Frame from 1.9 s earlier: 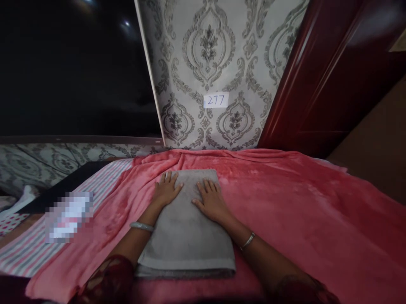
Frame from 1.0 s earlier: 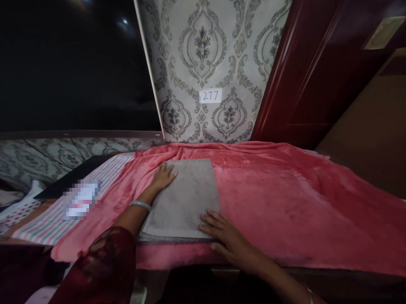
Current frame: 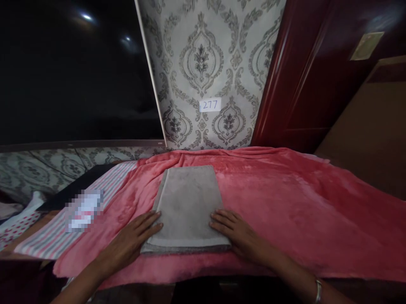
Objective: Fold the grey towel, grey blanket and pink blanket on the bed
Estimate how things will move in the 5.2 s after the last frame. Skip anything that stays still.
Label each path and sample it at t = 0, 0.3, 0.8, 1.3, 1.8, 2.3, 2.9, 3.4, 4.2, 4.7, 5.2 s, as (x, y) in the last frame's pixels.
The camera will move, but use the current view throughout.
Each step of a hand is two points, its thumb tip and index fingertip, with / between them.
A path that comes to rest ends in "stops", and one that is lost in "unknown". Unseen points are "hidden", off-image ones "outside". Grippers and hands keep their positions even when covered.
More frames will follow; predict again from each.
folded grey towel: (188, 206) (187, 207) (192, 181) (213, 194) (214, 203) (213, 200) (216, 200) (216, 200) (216, 202) (211, 203) (211, 204)
left hand: (137, 239)/(163, 227) (142, 241)/(161, 225) (150, 179)/(154, 171) (193, 151)/(194, 153) (196, 175)/(194, 173) (195, 174)/(191, 173) (193, 187)/(188, 183) (192, 208)/(189, 203) (192, 198)/(192, 200) (194, 172)/(193, 169) (193, 174)/(191, 173)
right hand: (233, 241)/(208, 227) (226, 242)/(207, 225) (233, 177)/(228, 174) unknown

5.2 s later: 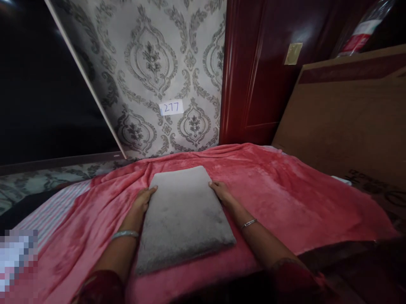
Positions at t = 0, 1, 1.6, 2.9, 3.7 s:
folded grey towel: (183, 216) (200, 223) (238, 246) (193, 190) (194, 217)
left hand: (160, 187)/(159, 186) (192, 254)/(192, 234) (165, 229)/(171, 227) (163, 211)/(162, 205) (159, 253)/(158, 251)
right hand: (207, 184)/(208, 189) (243, 232)/(230, 224) (274, 246)/(268, 240) (230, 157)/(226, 163) (219, 218)/(216, 217)

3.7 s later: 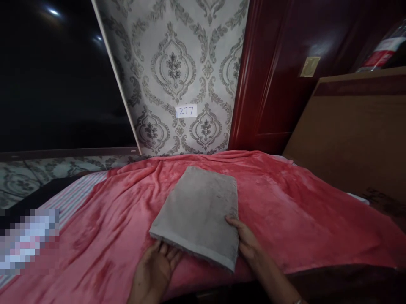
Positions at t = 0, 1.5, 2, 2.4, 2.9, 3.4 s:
folded grey towel: (200, 215) (198, 211) (244, 184) hidden hidden hidden
left hand: (166, 242)/(166, 240) (181, 187)/(182, 186) unknown
right hand: (225, 218)/(221, 218) (226, 197)/(229, 188) (287, 199)/(283, 179) unknown

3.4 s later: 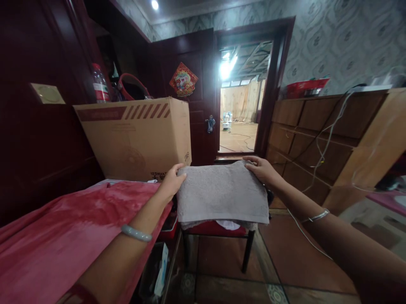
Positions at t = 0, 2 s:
folded grey towel: (222, 194) (186, 212)
right hand: (245, 165)/(240, 159) (164, 259)/(157, 233)

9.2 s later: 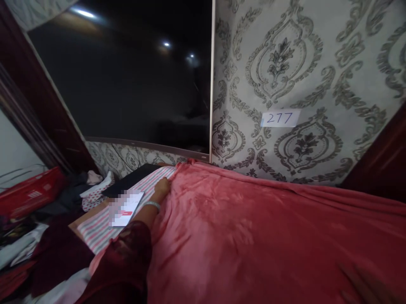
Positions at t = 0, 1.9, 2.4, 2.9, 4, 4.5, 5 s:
pink fleece blanket: (279, 241) (287, 286) (299, 288) (293, 284) (280, 269) (280, 269) (353, 267)
left hand: (172, 185)/(168, 182) (126, 233)/(121, 238) (135, 235)/(128, 235) (126, 232)/(123, 230) (204, 208)/(201, 197) (316, 226)/(303, 206) (317, 235)/(311, 217)

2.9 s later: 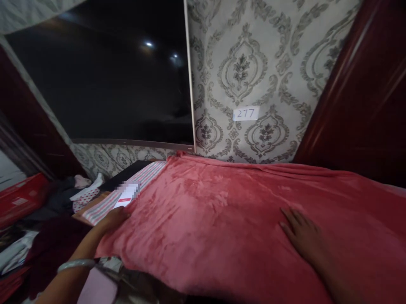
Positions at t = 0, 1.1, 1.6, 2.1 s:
pink fleece blanket: (251, 224) (245, 219) (245, 219) (290, 211)
left hand: (127, 213)/(125, 213) (192, 189)/(189, 182) (270, 189)/(264, 178) (271, 196)/(270, 186)
right hand: (282, 223)/(282, 211) (269, 230)/(269, 211) (306, 224)/(302, 207) outside

